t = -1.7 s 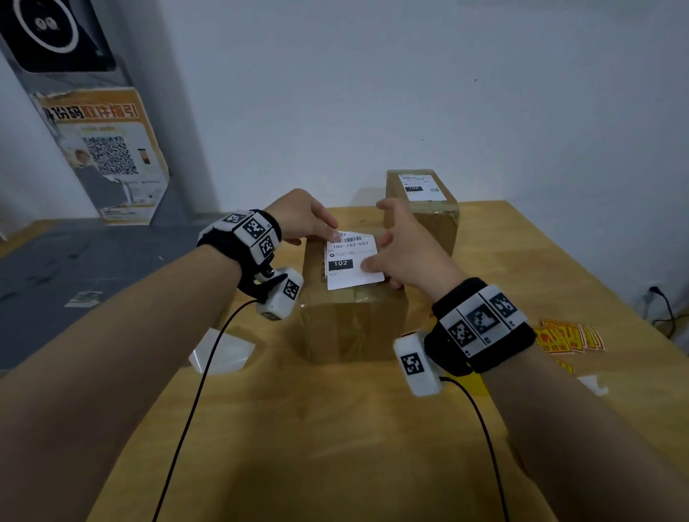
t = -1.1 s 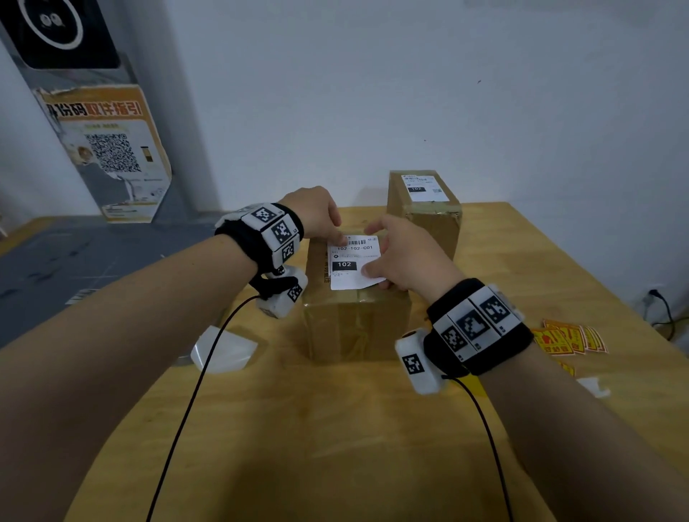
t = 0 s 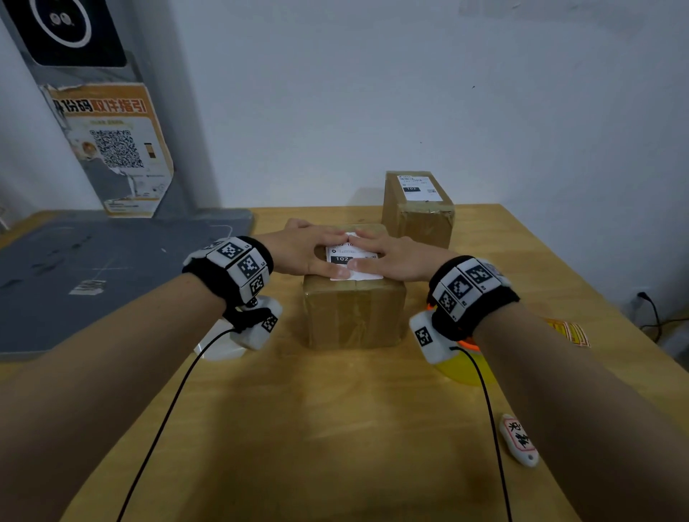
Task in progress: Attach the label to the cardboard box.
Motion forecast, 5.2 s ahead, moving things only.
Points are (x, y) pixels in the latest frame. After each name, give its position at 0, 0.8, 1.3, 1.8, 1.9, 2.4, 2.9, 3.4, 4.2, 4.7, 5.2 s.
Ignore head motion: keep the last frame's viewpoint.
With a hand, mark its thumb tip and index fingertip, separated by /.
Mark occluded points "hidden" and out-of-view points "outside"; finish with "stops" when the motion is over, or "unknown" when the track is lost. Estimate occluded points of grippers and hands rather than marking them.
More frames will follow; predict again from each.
cardboard box with printed Chinese characters: (354, 293) (354, 293) (354, 293) (354, 293) (354, 293) (354, 293) (349, 317) (364, 328) (357, 306) stops
yellow and red fragile sticker: hidden hidden hidden hidden hidden hidden hidden hidden hidden (532, 344) (530, 311)
left hand: (351, 271)/(348, 236) (334, 276)/(346, 266) (346, 276)/(339, 233) (338, 272)/(340, 234) (337, 268)/(343, 237) (333, 274)/(349, 277) (383, 298)/(344, 268) (367, 340)/(372, 272) (441, 283)/(481, 287) (465, 289)/(508, 298) (459, 283)/(492, 283)
right hand: (347, 261)/(348, 237) (370, 281)/(363, 277) (353, 271)/(356, 235) (364, 273)/(363, 233) (369, 266)/(362, 241) (371, 270)/(365, 263) (371, 277)/(373, 291) (435, 281)/(437, 303) (540, 342)/(534, 332) (525, 373)/(550, 357) (525, 323)/(540, 321)

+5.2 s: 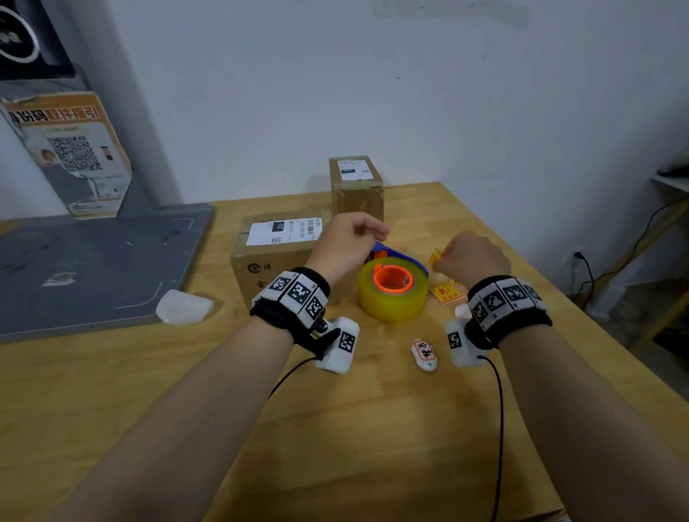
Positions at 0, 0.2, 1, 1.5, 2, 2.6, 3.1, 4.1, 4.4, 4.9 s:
yellow and red fragile sticker: (436, 258) (395, 227) (293, 222) (295, 224) (293, 222) (294, 236) (311, 214) (315, 230) (312, 231) (290, 242)
small white sticker backing paper: hidden hidden hidden hidden hidden hidden (272, 216) (201, 283) (212, 304) (212, 304)
left hand: (367, 236)/(389, 232) (361, 219)/(369, 212) (279, 225)/(292, 222) (284, 227)/(296, 226) (284, 226)/(294, 228) (287, 228)/(300, 231) (265, 226)/(273, 234) (179, 235)/(175, 240) (224, 213)/(221, 204) (280, 238)/(280, 236)
right hand: (432, 268)/(445, 265) (386, 238)/(400, 233) (295, 222)/(298, 219) (300, 221)/(299, 221) (298, 224)/(297, 224) (291, 222)/(289, 228) (329, 210)/(324, 219) (326, 213)/(319, 227) (322, 212)/(318, 226) (302, 213)/(308, 227)

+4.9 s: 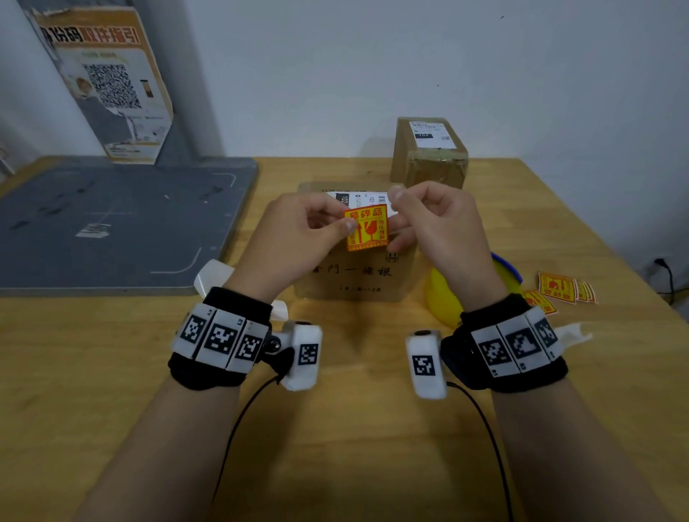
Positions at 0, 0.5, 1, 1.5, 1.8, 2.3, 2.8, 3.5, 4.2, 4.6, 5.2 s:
cardboard box with printed Chinese characters: (355, 243) (355, 243) (355, 243) (355, 243) (355, 243) (355, 243) (355, 243) (355, 243) (355, 243) (355, 243) (335, 252)
white shipping label: (357, 201) (357, 201) (357, 201) (357, 201) (357, 201) (357, 201) (357, 201) (357, 201) (357, 201) (357, 201) (333, 216)
yellow and red fragile sticker: (366, 227) (358, 246) (362, 260) (357, 258) (356, 258) (355, 257) (356, 256) (356, 255) (356, 250) (357, 254) (369, 256)
left hand: (353, 219)/(356, 218) (335, 203)/(334, 195) (347, 246)/(345, 223) (346, 244)/(345, 221) (346, 243)/(346, 221) (346, 242)/(347, 220) (346, 242)/(346, 221) (349, 242)/(343, 225) (351, 265)/(338, 206) (353, 238)/(341, 208) (305, 216)/(276, 186)
right hand: (388, 191)/(391, 210) (377, 241)/(378, 240) (372, 243)/(371, 251) (367, 241)/(366, 249) (367, 242)/(367, 249) (367, 241)/(368, 250) (375, 245)/(376, 250) (356, 240)/(364, 216) (364, 261)/(372, 212) (362, 237)/(373, 209) (350, 212)/(356, 224)

